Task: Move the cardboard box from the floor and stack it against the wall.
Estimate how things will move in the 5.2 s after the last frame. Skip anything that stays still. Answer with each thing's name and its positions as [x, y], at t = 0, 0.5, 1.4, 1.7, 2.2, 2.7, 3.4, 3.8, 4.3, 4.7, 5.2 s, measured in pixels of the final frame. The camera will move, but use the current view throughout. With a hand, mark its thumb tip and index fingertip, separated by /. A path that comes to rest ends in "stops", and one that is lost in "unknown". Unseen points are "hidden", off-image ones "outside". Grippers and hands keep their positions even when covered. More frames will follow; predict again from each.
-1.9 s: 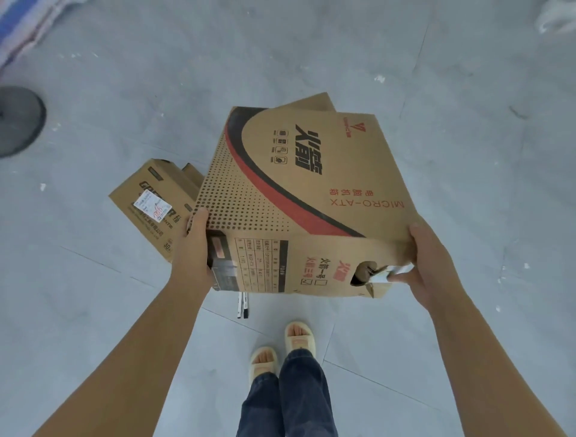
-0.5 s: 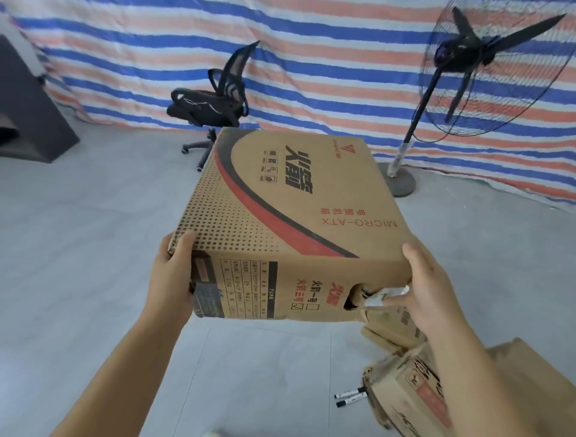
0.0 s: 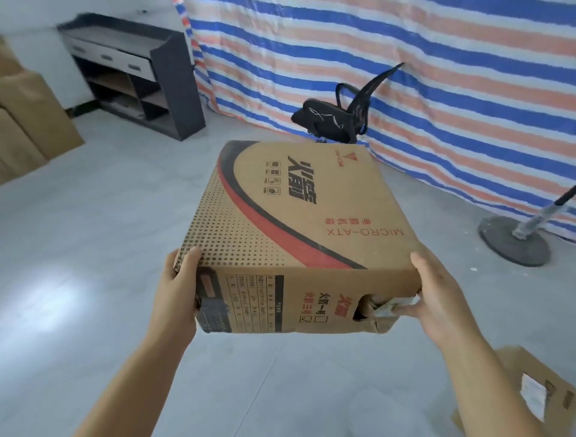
Micro-ATX carton with handle hole: [301, 236] [179, 158] outside outside outside outside outside outside outside outside outside
left hand: [195, 246]/[203, 246] [97, 187]/[103, 189] outside outside outside outside outside outside outside outside outside
right hand: [409, 253]/[400, 239] [264, 152]/[250, 143] [64, 94]/[53, 93] [10, 81]/outside outside outside outside outside outside outside outside

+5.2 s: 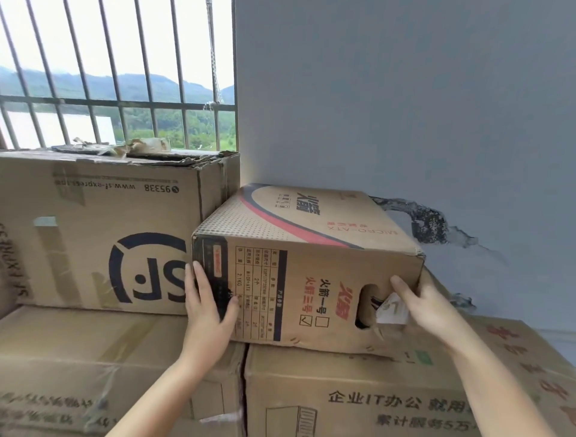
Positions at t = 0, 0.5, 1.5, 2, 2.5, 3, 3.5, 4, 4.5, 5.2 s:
Micro-ATX carton with handle hole: [308, 270] [312, 283] [312, 283] [312, 283] hidden hidden hidden hidden hidden hidden
left hand: [236, 296]/[195, 261] [220, 418]/[218, 356] outside outside unknown
right hand: [389, 274]/[397, 261] [411, 425]/[415, 360] outside unknown

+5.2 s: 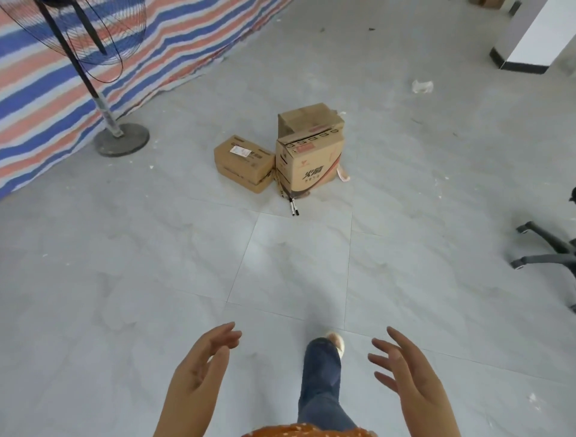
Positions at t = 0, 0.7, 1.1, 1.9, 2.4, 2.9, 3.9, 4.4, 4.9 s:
carton with red 'No trampling' labels: [311, 162] [311, 162] [311, 162] [311, 162] [311, 162] [316, 161] [294, 78] [337, 127] [351, 204]
left hand: [230, 348]/[241, 328] [322, 143]/[325, 137] [309, 73]/[311, 72] [306, 77]/[305, 76] [280, 136]/[274, 144] [280, 132]/[277, 143] [316, 44]/[317, 40] [432, 97]/[424, 100] [495, 188]/[483, 197]
right hand: [389, 353]/[380, 335] [404, 162]/[398, 155] [376, 86]/[372, 85] [349, 61]/[346, 64] [321, 120]/[325, 125] [326, 117]/[328, 127] [307, 23]/[299, 34] [335, 42]/[323, 54] [325, 99]/[316, 110]

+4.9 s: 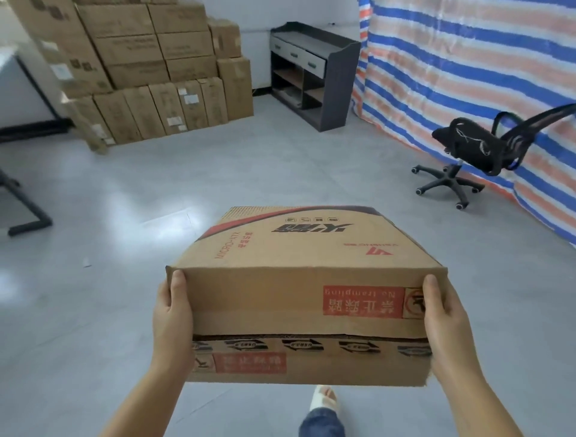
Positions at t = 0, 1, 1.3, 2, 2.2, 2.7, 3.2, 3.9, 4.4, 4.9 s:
carton with red 'No trampling' labels: [306, 296] [254, 126] [247, 100] [245, 57] [237, 49] [214, 9] outside outside outside outside
left hand: [175, 267]/[185, 265] [185, 96]/[189, 103] [187, 74]/[189, 77] [202, 42]/[202, 46] [195, 33]/[196, 37] outside outside outside outside outside
right hand: [429, 269]/[419, 259] [299, 84]/[296, 90] [287, 68]/[287, 73] [272, 31]/[269, 32] [261, 24]/[261, 26] outside outside outside outside outside

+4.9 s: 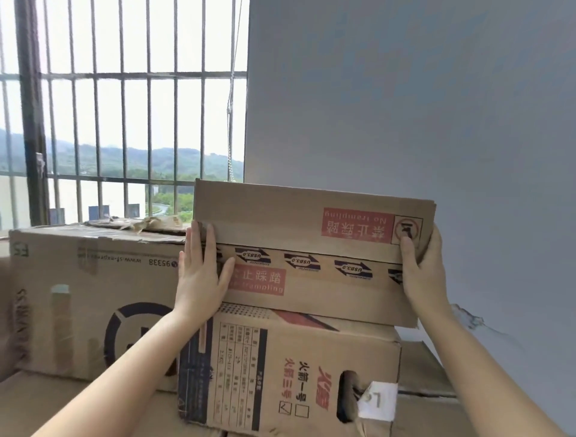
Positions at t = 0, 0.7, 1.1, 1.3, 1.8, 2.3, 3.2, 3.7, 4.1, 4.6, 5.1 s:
carton with red 'No trampling' labels: [311, 252] [296, 276] hidden hidden hidden hidden hidden hidden hidden hidden hidden
left hand: [233, 256]/[205, 222] outside/[177, 370] outside unknown
right hand: [403, 232]/[421, 213] outside/[434, 413] unknown

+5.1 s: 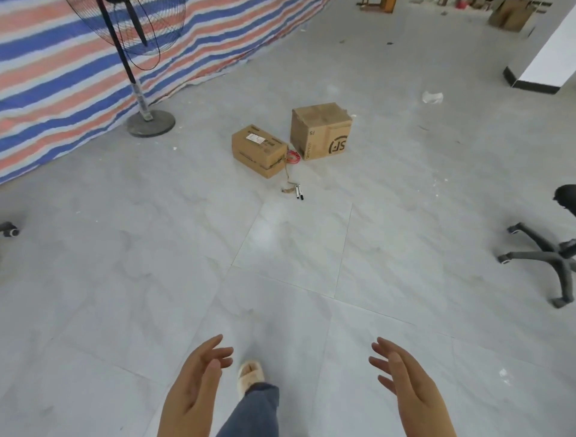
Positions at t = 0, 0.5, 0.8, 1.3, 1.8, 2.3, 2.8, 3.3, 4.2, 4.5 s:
Greener tools carton with white shipping label: [259, 150] [259, 150] [259, 150] [259, 150] [259, 150] [259, 150] [256, 148] [250, 133] [232, 61] [210, 46]
coiled red cable: [292, 157] [292, 157] [292, 157] [292, 157] [292, 157] [292, 157] [292, 157] [279, 159] [267, 98] [253, 85]
left hand: [215, 362]/[233, 335] [230, 172]/[236, 167] [236, 152]/[243, 143] [253, 91]/[255, 91] [232, 49]/[235, 50] [245, 79]/[245, 90] [262, 152]/[259, 159] [245, 129]/[243, 128] [222, 53]/[218, 50] [209, 37]/[202, 33]
right hand: [389, 353]/[374, 341] [338, 193]/[329, 186] [328, 149]/[324, 155] [329, 95]/[322, 93] [288, 51]/[289, 65] [286, 97]/[283, 97] [280, 141]/[281, 142] [267, 127]/[266, 129] [254, 52]/[252, 51] [239, 36]/[235, 36]

